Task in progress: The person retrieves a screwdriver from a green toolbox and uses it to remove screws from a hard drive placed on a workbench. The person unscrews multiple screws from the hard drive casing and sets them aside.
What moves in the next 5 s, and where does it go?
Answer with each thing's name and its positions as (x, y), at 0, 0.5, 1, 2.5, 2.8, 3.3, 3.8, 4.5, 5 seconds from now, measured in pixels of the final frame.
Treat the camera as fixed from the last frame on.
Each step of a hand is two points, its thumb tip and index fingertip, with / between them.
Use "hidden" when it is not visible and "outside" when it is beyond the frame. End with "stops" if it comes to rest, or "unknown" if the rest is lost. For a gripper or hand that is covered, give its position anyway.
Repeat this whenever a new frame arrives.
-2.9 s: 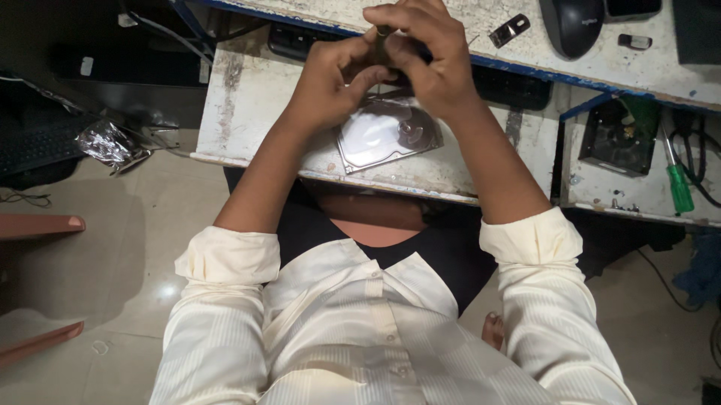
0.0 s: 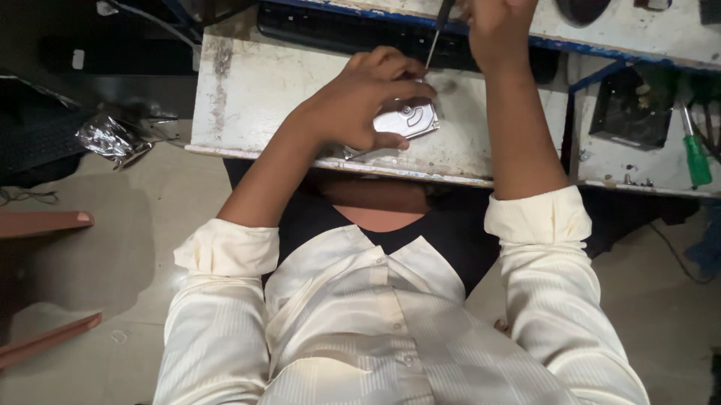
silver hard drive: (389, 121) (363, 97) (345, 95) (345, 99) (345, 98) (344, 99) stops
dark-handled precision screwdriver: hidden (402, 24) (392, 39) (386, 50) (394, 55) (394, 62) (392, 78) stops
left hand: (401, 151)/(431, 101) (366, 135)/(395, 80) (345, 142)/(353, 81) (344, 142)/(351, 87) (343, 143)/(354, 86) (352, 133)/(359, 77) (393, 98)/(406, 93) (395, 104)/(388, 90) (391, 102)/(390, 86)

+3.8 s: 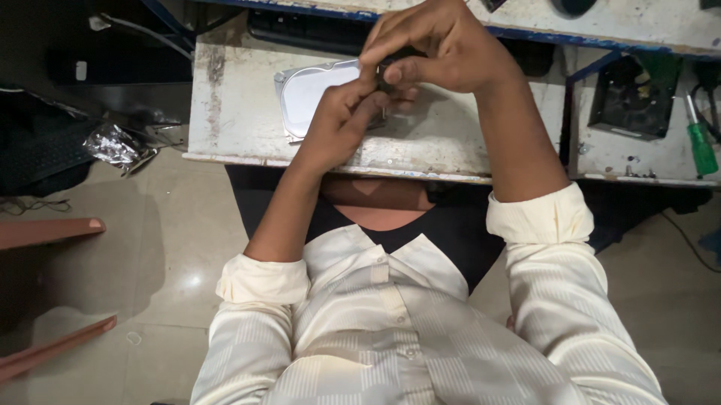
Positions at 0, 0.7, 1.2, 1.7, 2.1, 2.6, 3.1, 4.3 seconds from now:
dark-handled precision screwdriver: (383, 77) (383, 76) (385, 78) (384, 71) (378, 69) (376, 66) (374, 64) (365, 63)
left hand: (385, 97)/(399, 91) (388, 102)/(380, 89) (384, 101)/(382, 85) (383, 98)/(379, 80) (384, 97)/(378, 81) (386, 96)/(376, 82) (380, 92)/(375, 79) (388, 100)/(367, 77)
right hand: (388, 82)/(372, 58) (385, 93)/(373, 71) (390, 91)/(377, 73) (387, 82)/(379, 63) (387, 81)/(368, 52) (374, 75)/(362, 48) (371, 68)/(356, 45) (371, 80)/(346, 45)

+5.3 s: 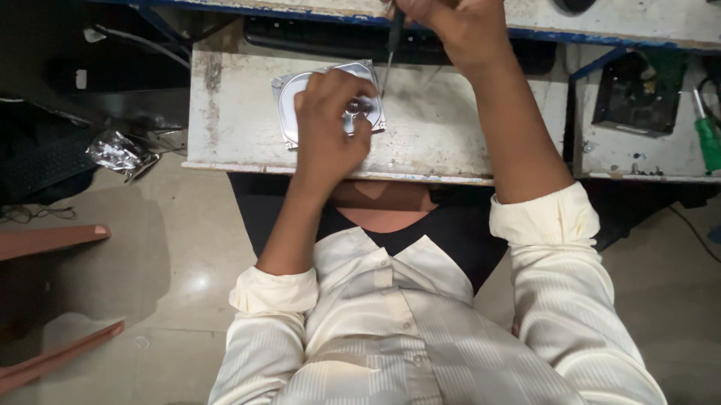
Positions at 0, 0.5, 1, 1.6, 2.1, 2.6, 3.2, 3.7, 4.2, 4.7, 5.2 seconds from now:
silver hard drive: (328, 104) (328, 104) (328, 104) (328, 104) (340, 113) (349, 106) stops
dark-handled precision screwdriver: (393, 40) (338, 81) (339, 83) (335, 84) (340, 92) (348, 92) (351, 95) (355, 86) (353, 88) (355, 91) (352, 104)
left hand: (359, 120)/(368, 97) (286, 81)/(297, 81) (292, 82)/(300, 78) (297, 85)/(300, 78) (326, 116)/(313, 85) (346, 151)/(341, 97) (343, 138)/(341, 97) (361, 114)/(365, 98) (360, 108)/(357, 98) (357, 108)/(355, 96) (360, 118)/(348, 96)
right hand: outside (327, 85)/(323, 27) (331, 85)/(324, 30) (326, 97)/(322, 42) (330, 92)/(317, 60) (340, 110)/(335, 68) (349, 113)/(343, 83) (351, 103)/(335, 78) (354, 110)/(345, 78) (356, 116)/(352, 79) (354, 125)/(350, 100)

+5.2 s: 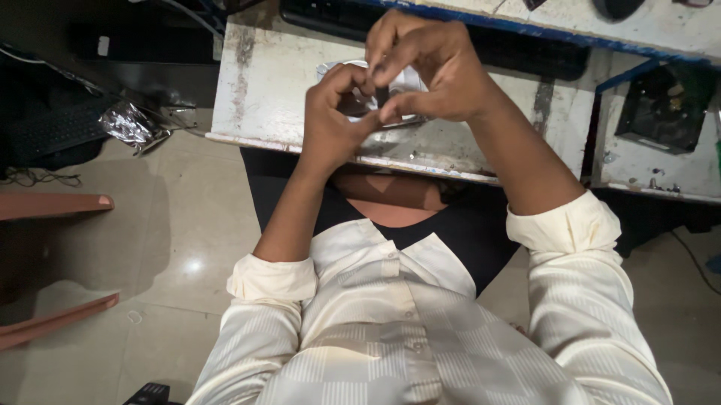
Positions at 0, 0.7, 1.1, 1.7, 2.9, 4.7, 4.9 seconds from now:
dark-handled precision screwdriver: (382, 90) (384, 78) (383, 74) (382, 81) (398, 52) hidden (400, 44)
left hand: (386, 106)/(377, 84) (383, 102)/(387, 88) (385, 106)/(385, 82) (388, 105)/(376, 86) (365, 112)/(368, 86) (426, 158)/(435, 151) (339, 114)/(352, 96)
right hand: (385, 109)/(384, 83) (384, 91)/(369, 63) (385, 82)/(369, 58) (383, 99)/(366, 69) (389, 41)/(387, 2) unknown

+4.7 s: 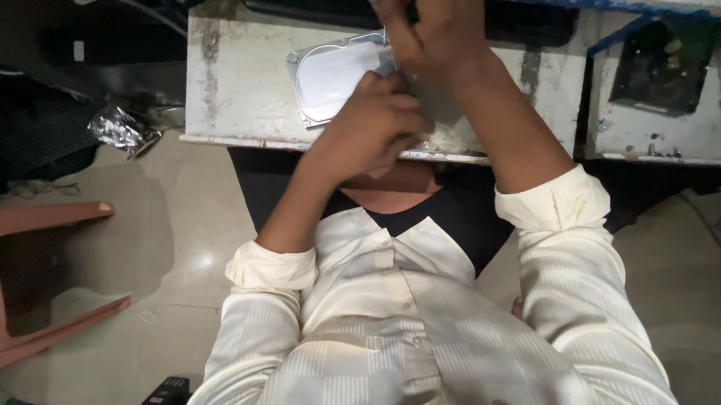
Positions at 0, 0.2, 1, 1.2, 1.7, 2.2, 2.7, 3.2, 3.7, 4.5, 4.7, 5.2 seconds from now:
silver hard drive: (347, 79) (347, 79) (347, 79) (347, 79) (347, 79) (361, 78) stops
dark-handled precision screwdriver: hidden (367, 22) (319, 72) (318, 74) (316, 76) (323, 75) (327, 75) (322, 83) (300, 96) (297, 79) (306, 75) (308, 80)
left hand: (410, 141)/(418, 132) (313, 103)/(324, 83) (294, 112)/(298, 88) (296, 117)/(300, 90) (297, 122)/(304, 88) (301, 131)/(313, 87) (303, 134)/(315, 87) (313, 136)/(316, 85) (320, 137)/(298, 110) (299, 90)/(307, 72) (313, 91)/(324, 79) (327, 95)/(321, 88)

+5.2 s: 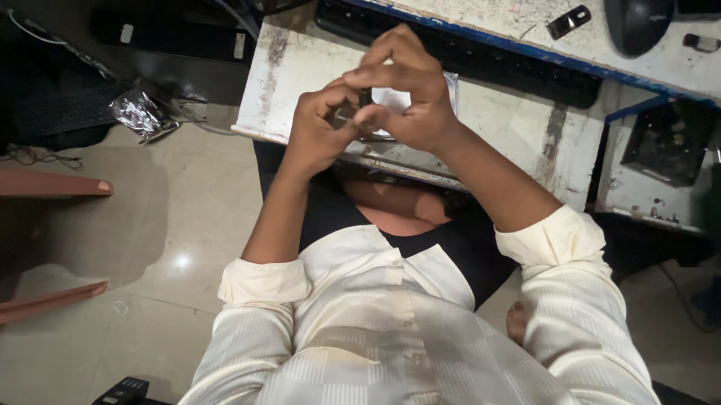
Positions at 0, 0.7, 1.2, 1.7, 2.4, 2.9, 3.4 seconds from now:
dark-handled precision screwdriver: (365, 99) (365, 94) (364, 98) (362, 104) (363, 99) (379, 90) (422, 36)
small metal screw: hidden hidden hidden hidden hidden (367, 129) (414, 171)
left hand: (375, 115)/(369, 109) (371, 114)/(368, 108) (369, 120)/(364, 105) (357, 119)/(355, 92) (358, 149)/(357, 132) (358, 140)/(355, 133) (421, 165)/(422, 161)
right hand: (358, 113)/(351, 83) (365, 109)/(353, 76) (357, 105)/(345, 75) (368, 99)/(343, 83) (351, 113)/(347, 71) (376, 77)/(373, 42) (437, 11)/(442, 24)

